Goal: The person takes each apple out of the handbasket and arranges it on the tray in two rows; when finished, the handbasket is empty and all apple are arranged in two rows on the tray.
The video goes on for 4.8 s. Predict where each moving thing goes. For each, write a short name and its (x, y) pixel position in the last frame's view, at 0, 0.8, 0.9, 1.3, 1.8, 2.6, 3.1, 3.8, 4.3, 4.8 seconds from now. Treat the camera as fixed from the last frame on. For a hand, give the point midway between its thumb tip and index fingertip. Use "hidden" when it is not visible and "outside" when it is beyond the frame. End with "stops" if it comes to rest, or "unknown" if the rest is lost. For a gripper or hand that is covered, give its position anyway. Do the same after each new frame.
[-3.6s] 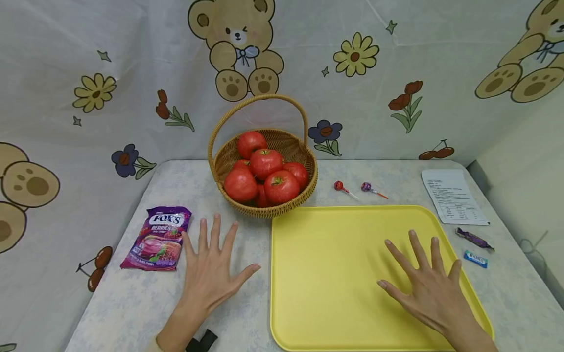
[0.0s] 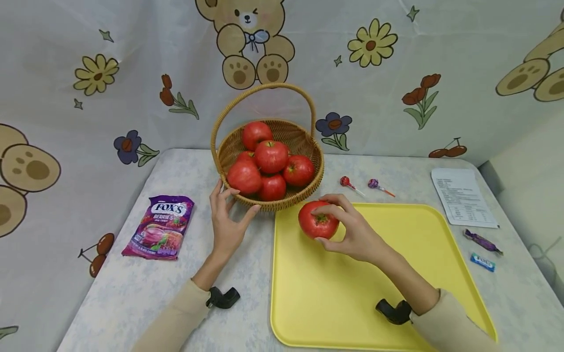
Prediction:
red apple: (318, 220) (314, 231) stops
red apple: (271, 156) (271, 156) (271, 156) (271, 156) (271, 156) (269, 156) (270, 156) (275, 152) (321, 162) (353, 214)
right hand: (319, 228) (313, 236) (313, 235) (314, 235) (320, 207) (276, 157) (266, 159) (274, 153) (322, 172) (357, 224)

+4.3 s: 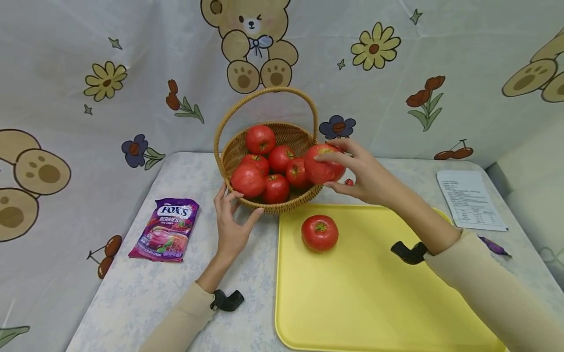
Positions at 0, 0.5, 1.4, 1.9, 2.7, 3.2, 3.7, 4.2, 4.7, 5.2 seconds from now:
red apple: (324, 164) (357, 216) (360, 232) stops
red apple: (248, 180) (248, 180) (248, 180) (248, 180) (248, 180) (248, 180) (247, 181) (247, 181) (255, 174) (311, 167)
right hand: (326, 174) (361, 226) (363, 245) (363, 246) (319, 201) (263, 179) (251, 179) (247, 180) (257, 176) (314, 174)

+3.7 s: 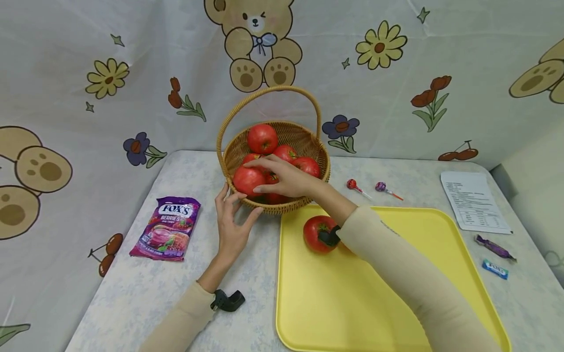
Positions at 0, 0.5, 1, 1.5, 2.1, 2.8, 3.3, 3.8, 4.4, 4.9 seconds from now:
red apple: (249, 181) (250, 181) (258, 174) (315, 167) (392, 202) (407, 235) (404, 236) (405, 236) (401, 242) (401, 242)
right hand: (253, 179) (250, 179) (259, 176) (318, 174) (398, 213) (411, 246) (402, 246) (403, 245) (359, 197) (305, 173)

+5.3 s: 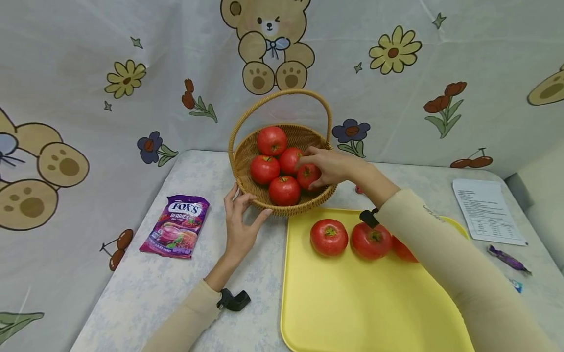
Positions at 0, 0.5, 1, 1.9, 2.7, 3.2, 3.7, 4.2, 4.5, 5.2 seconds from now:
red apple: (309, 176) (310, 177) (309, 168) (422, 195) (458, 243) stops
right hand: (306, 180) (310, 182) (308, 173) (426, 201) (459, 245) (455, 240) (405, 200) (303, 180) (282, 183) (283, 192)

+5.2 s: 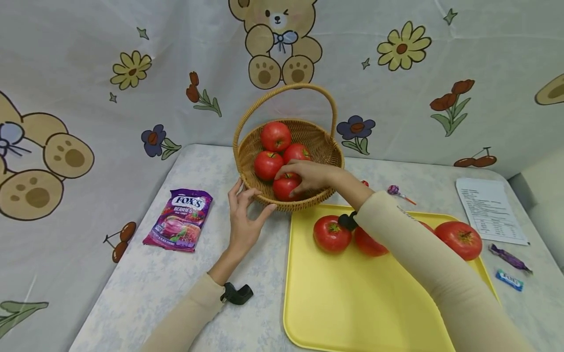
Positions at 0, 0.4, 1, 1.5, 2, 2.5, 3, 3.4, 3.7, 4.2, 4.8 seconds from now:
red apple: (287, 187) (287, 187) (291, 187) (308, 163) (339, 213) (339, 273) stops
red apple: (269, 165) (269, 165) (269, 165) (269, 165) (269, 165) (269, 165) (269, 165) (269, 165) (269, 165) (269, 165) (272, 178)
right hand: (287, 188) (288, 189) (291, 188) (309, 167) (344, 226) (343, 291) (340, 295) (340, 285) (330, 226) (286, 176) (274, 180)

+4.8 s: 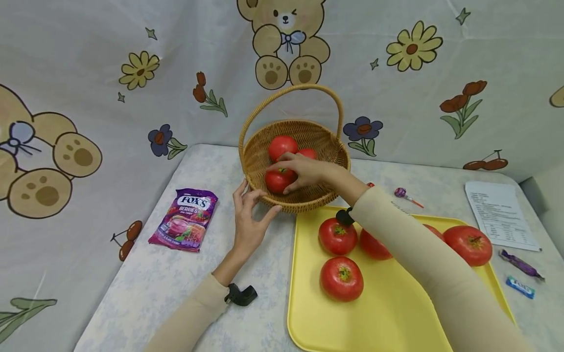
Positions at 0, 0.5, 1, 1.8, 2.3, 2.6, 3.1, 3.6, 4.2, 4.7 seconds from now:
red apple: (279, 180) (282, 185) (286, 182) (348, 185) (394, 244) (403, 272) (397, 285) stops
right hand: (280, 181) (282, 188) (286, 184) (353, 193) (398, 254) (402, 283) (398, 298) (395, 300) (385, 237) (325, 177)

